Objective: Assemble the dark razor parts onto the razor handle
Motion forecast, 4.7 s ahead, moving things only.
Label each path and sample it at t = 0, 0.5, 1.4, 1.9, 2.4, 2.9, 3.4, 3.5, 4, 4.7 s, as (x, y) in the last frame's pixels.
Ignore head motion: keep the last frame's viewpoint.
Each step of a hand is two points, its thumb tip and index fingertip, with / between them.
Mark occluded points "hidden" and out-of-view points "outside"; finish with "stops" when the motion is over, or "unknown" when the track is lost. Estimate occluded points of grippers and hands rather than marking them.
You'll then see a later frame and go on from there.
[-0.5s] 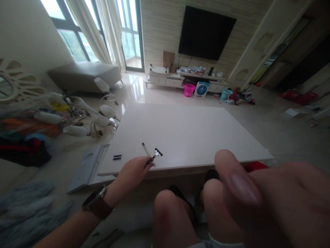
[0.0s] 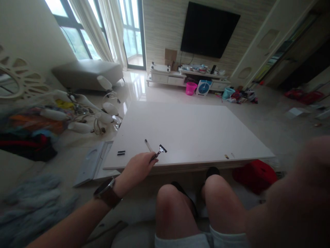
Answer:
black and silver razor handle: (156, 156) (156, 156) (148, 156) (150, 149) (154, 150) (155, 152) stops
dark razor cartridge with green strip: (163, 148) (164, 149) (153, 149) (156, 145) (158, 146) (158, 150) stops
left hand: (157, 159)/(156, 160) (156, 160)/(154, 161) (152, 157)/(152, 159) (154, 151)/(155, 156) (157, 149)/(156, 157) (155, 152)/(156, 159) (154, 152)/(155, 159) (155, 152)/(156, 159) (156, 152)/(157, 159) (154, 156)/(157, 159)

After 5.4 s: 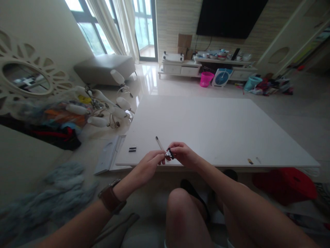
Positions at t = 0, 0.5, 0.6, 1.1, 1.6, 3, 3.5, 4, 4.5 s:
right hand: (170, 150)/(169, 151) (171, 150)/(170, 153) (171, 150)/(170, 152) (171, 150)/(169, 151) (170, 150)/(169, 153) (172, 155)/(171, 159) (171, 152)/(171, 153) (172, 150)/(170, 151) (172, 151)/(171, 150)

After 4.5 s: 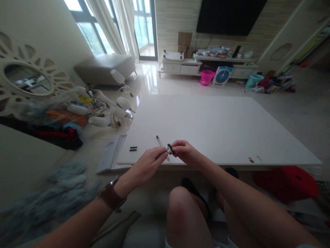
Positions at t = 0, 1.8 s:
black and silver razor handle: (167, 151) (211, 156)
dark razor cartridge with green strip: (171, 148) (261, 139)
left hand: (169, 153)/(165, 162) (203, 161)/(204, 164)
right hand: (172, 150)/(171, 149) (267, 142)/(265, 141)

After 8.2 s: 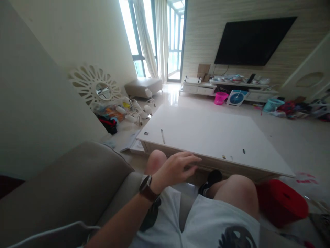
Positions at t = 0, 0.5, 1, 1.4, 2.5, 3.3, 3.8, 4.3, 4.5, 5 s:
black and silver razor handle: hidden (209, 136) (198, 129) (194, 129) (187, 134) (190, 132) stops
dark razor cartridge: (146, 132) (146, 132) (146, 132) (146, 132) (154, 129) (191, 124) (188, 128) (187, 129) (188, 128) (162, 127)
dark razor cartridge: (146, 134) (146, 134) (146, 134) (146, 134) hidden (190, 125) (187, 129) (187, 130) (188, 130) (163, 128)
left hand: (195, 166)/(201, 161) (194, 141)/(197, 137) (196, 127)/(196, 127) (194, 129)/(195, 127) (155, 131)/(154, 130) (192, 130)/(192, 126) (187, 131)/(187, 131) (188, 132)/(188, 132) (189, 132)/(189, 132) (163, 128)/(162, 129)

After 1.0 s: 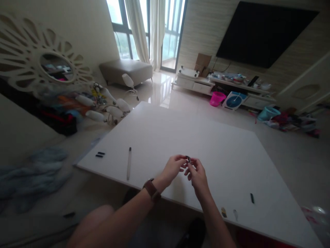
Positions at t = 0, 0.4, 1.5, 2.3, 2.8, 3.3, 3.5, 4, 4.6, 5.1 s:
black and silver razor handle: (189, 164) (183, 165) (168, 172) (175, 171) (179, 170) (180, 171) (181, 171) (176, 172) stops
dark razor cartridge: (101, 153) (101, 153) (117, 148) (176, 168) (171, 168) (169, 171) (170, 170) (128, 151) (121, 156) (160, 157)
dark razor cartridge: (99, 156) (99, 156) hidden (175, 173) (169, 174) (169, 176) (170, 176) (127, 155) (120, 161) (118, 164)
left hand: (185, 162)/(187, 160) (182, 168)/(185, 163) (119, 150)/(118, 147) (178, 174)/(179, 167) (169, 169)/(169, 169) (171, 171)/(171, 172) (172, 171)/(172, 172) (130, 151)/(129, 152) (123, 157)/(120, 158) (158, 156)/(159, 154)
right hand: (188, 162)/(189, 160) (182, 163)/(182, 161) (168, 173)/(165, 172) unknown

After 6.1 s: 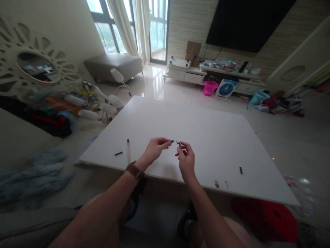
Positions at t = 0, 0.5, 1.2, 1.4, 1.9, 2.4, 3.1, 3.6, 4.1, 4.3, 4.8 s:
black and silver razor handle: (180, 149) (179, 157) (183, 157) (184, 156) (185, 156) (186, 157) (186, 155) (184, 156) (186, 155) (186, 155) (182, 151)
dark razor cartridge: (171, 141) (172, 145) (175, 150) (176, 150) (176, 151) (177, 150) (175, 147) (174, 146) (176, 148) (175, 150) (173, 142)
left hand: (173, 143)/(172, 143) (173, 147)/(174, 146) (175, 154)/(176, 151) (176, 153)/(176, 150) (176, 151)/(177, 151) (176, 151)/(175, 151) (177, 149)/(175, 148) (173, 151)/(176, 152) (175, 145)/(175, 144) (175, 147)/(175, 149) (168, 142)/(169, 143)
right hand: (179, 147)/(179, 143) (179, 151)/(178, 147) (177, 149)/(178, 149) (178, 149)/(179, 149) (177, 149)/(179, 150) (182, 147)/(181, 150) (177, 149)/(180, 148) (176, 149)/(177, 148) unknown

